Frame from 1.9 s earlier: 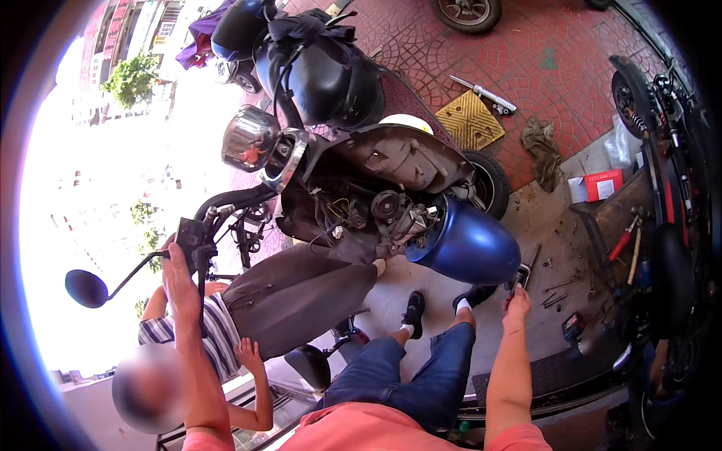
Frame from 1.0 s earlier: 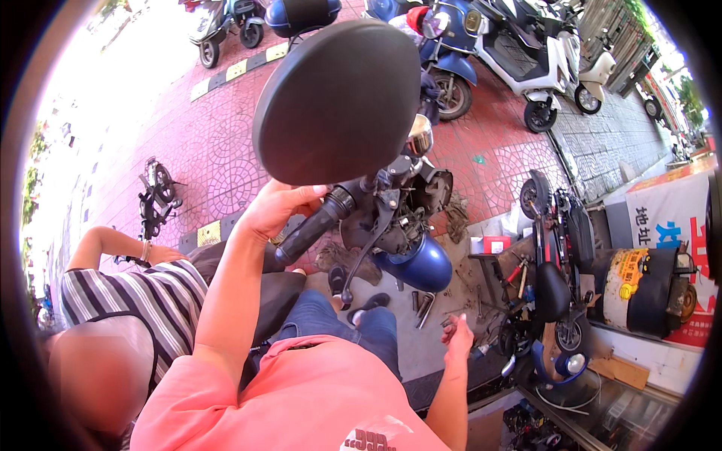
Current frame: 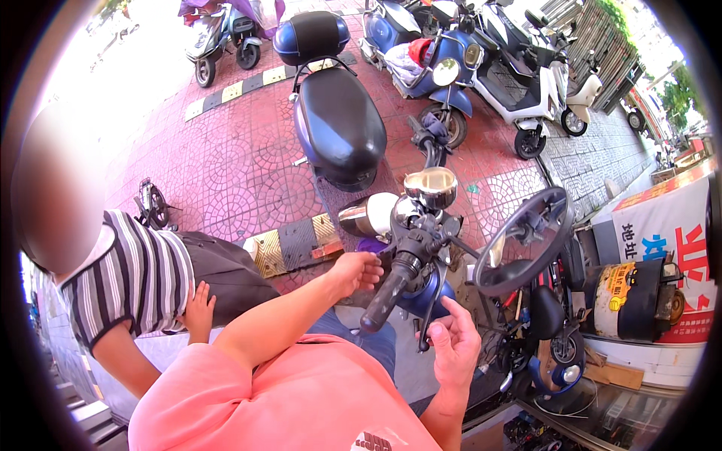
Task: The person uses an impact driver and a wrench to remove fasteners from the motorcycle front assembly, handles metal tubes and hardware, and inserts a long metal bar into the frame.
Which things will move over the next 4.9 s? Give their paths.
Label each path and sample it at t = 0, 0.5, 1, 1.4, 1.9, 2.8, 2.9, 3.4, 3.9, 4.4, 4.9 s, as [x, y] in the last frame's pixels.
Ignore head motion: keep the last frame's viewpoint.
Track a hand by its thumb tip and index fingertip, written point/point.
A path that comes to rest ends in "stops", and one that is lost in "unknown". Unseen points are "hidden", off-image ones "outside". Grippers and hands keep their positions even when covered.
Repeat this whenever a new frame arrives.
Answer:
scooter handlebar assembly with headlight and mirrors: [422, 212] [420, 199] [418, 177] [416, 180] [423, 180] [427, 177] [428, 172] [448, 246] [416, 315] [384, 317] [381, 317]
left hand: [370, 252]/[377, 260] [384, 211]/[387, 223] [408, 207]/[410, 229] [405, 197]/[402, 219] [412, 184]/[411, 197] [444, 180]/[437, 191] [449, 175]/[440, 187] [483, 235]/[469, 236] [428, 292]/[437, 285] [374, 292]/[389, 285] [370, 294]/[388, 291]
right hand: [431, 326]/[442, 302] [424, 306]/[445, 283] [382, 297]/[427, 293] [366, 283]/[418, 284] [359, 278]/[416, 279] [338, 253]/[403, 288] [335, 255]/[399, 289] [386, 357]/[410, 356] [348, 335]/[364, 338] [363, 357]/[377, 347] [384, 381]/[397, 350]

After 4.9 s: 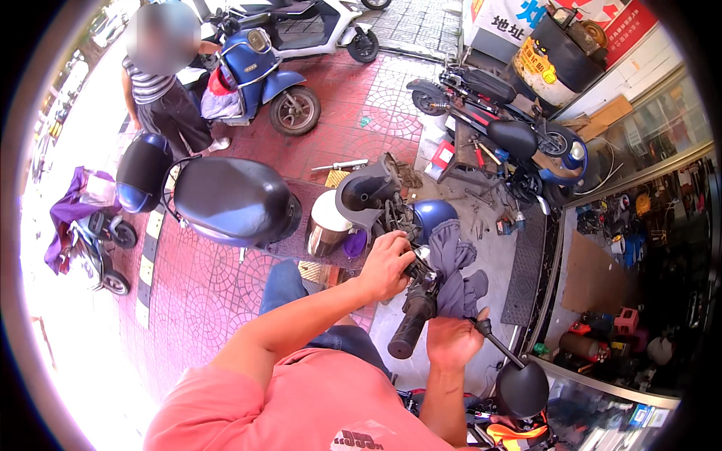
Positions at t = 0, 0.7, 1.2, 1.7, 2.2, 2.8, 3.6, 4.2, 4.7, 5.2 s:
scooter handlebar assembly with headlight and mirrors: [429, 278] [416, 279] [439, 253] stops
dark tubular steel socket: hidden hidden [449, 246] [449, 246] [449, 246] [449, 246] [444, 245] [452, 248] [498, 247] [479, 244]
silver L-shaped wrench: hidden hidden [458, 240] [458, 240] [458, 240] [458, 240] [451, 239] [453, 236] [511, 211] hidden
long gray metal pipe: hidden hidden [456, 237] [456, 237] [456, 237] [456, 237] [449, 237] [454, 235] [514, 219] hidden
left hand: [403, 275]/[411, 259] [411, 337]/[419, 324] [381, 337]/[407, 327] [485, 282]/[494, 265] [482, 297]/[478, 278] [500, 261]/[498, 265] [445, 253]/[439, 261] [454, 259]/[451, 261] [501, 255]/[498, 257] [503, 295]/[495, 296]
right hand: [487, 311]/[467, 284] [474, 308]/[461, 295] [496, 327]/[489, 326] [547, 266]/[529, 269] [531, 246]/[523, 251] [495, 243]/[494, 244] [458, 250]/[460, 247] [457, 244]/[461, 244] [516, 226]/[519, 227] [564, 224]/[567, 228]

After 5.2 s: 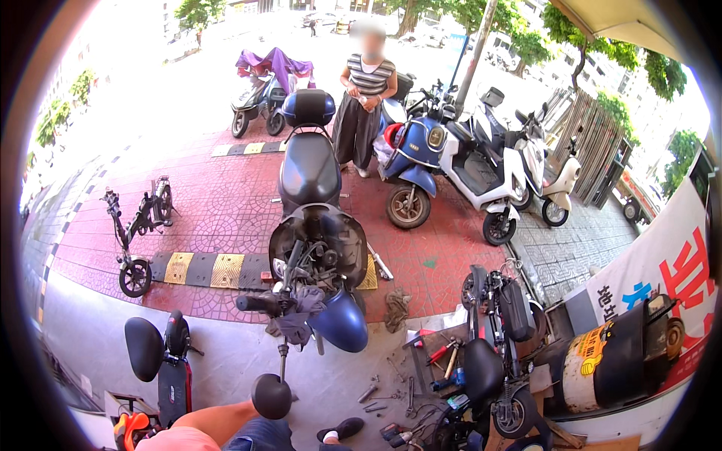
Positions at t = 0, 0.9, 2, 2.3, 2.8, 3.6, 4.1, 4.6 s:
dark tubular steel socket: [331, 370] [286, 206] [334, 230] [330, 226] [319, 213] stops
silver L-shaped wrench: hidden hidden [163, 436] [148, 320] [279, 190] [297, 210] [312, 204] [320, 201]
long gray metal pipe: hidden hidden [159, 417] [162, 326] [275, 191] [212, 211] [224, 199] [298, 168]
left hand: [284, 408]/[283, 405] [291, 208]/[289, 204] [328, 236]/[331, 232] [329, 230]/[333, 225] [277, 195]/[279, 200] [206, 217]/[200, 220] [222, 204]/[216, 206] [301, 169]/[296, 176]
right hand: outside outside [176, 440]/[171, 427] [163, 353]/[168, 351] [263, 202]/[264, 205] [302, 205]/[303, 206] [318, 198]/[317, 202] [325, 200]/[326, 200]

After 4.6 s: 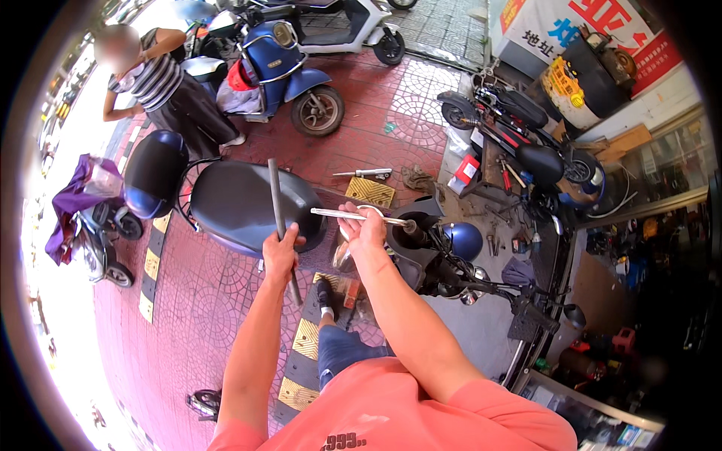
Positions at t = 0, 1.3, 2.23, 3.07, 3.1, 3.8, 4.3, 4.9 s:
long gray metal pipe: [282, 231] [319, 208] [309, 210] [278, 213] [279, 212] [284, 215] [287, 209] [292, 204]
left hand: [294, 228]/[296, 238] [332, 202]/[329, 206] [314, 219]/[317, 216] [272, 216]/[274, 213] [273, 214]/[276, 211] [281, 218]/[281, 218] [282, 215]/[284, 216] [289, 210]/[291, 209]
right hand: [362, 209]/[358, 207] [404, 205]/[382, 222] [363, 211]/[350, 211] [372, 212]/[354, 215] [374, 212]/[353, 215] stops

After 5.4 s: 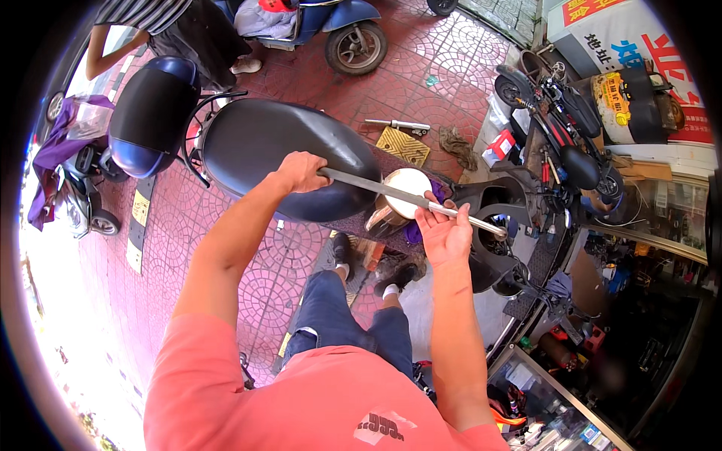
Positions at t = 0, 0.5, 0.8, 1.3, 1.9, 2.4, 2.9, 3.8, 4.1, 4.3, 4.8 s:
dark tubular steel socket: [501, 235] [501, 235] [501, 235] [501, 235] [501, 235] [501, 235] [501, 235] [501, 235] [501, 235] [501, 235] [523, 229]
silver L-shaped wrench: [465, 219] [463, 218] [471, 203] [475, 216] [473, 212] [472, 182] [483, 195] [466, 241] [494, 263] [497, 262] [475, 227]
long gray metal pipe: [363, 183] [373, 179] [372, 175] [370, 177] [364, 181] [361, 164] [362, 179] [378, 301] [465, 358] [492, 370] [495, 368]
left hand: [333, 182]/[319, 175] [353, 182]/[327, 165] [347, 179]/[319, 168] [297, 159]/[301, 149] [276, 157]/[270, 136] [270, 142]/[268, 122] [278, 145]/[271, 121] [271, 139]/[266, 118] [271, 146]/[267, 125] [272, 152]/[267, 130] [468, 188]/[457, 196]
right hand: [468, 204]/[447, 201] [454, 214]/[465, 205] [433, 225]/[438, 217] [344, 161]/[325, 157] [339, 186]/[307, 174] [330, 182]/[297, 173] [329, 193]/[294, 186] [350, 335]/[326, 344] [440, 411]/[434, 416] [474, 417]/[476, 424] [480, 398]/[482, 401]

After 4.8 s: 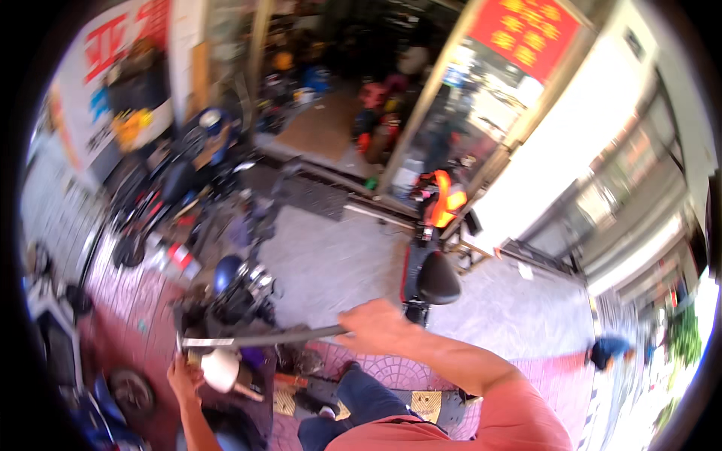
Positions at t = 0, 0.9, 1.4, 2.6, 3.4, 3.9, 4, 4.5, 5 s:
dark tubular steel socket: [180, 320] [177, 323] [174, 326] [385, 79] [314, 35] [279, 96] [276, 112] [264, 158] [274, 206]
silver L-shaped wrench: [208, 342] [204, 372] [203, 394] [389, 131] [301, 66] [290, 113] [288, 121] [282, 156] hidden
long gray metal pipe: [299, 335] [313, 349] [321, 357] [419, 216] [381, 135] [266, 107] [267, 124] [282, 171] [262, 185]
left hand: [176, 358]/[186, 364] [226, 279]/[228, 292] [151, 354]/[162, 363] [359, 104]/[360, 113] [300, 59]/[293, 67] [285, 113]/[279, 119] [282, 126]/[281, 130] [264, 165]/[270, 162] [275, 200]/[277, 201]
right hand: [339, 340]/[352, 328] [307, 334]/[311, 328] [372, 345]/[376, 336] [434, 214]/[439, 213] [374, 145]/[376, 148] [286, 105]/[281, 110] [286, 119]/[284, 125] [295, 166]/[292, 173] [270, 189]/[267, 185]

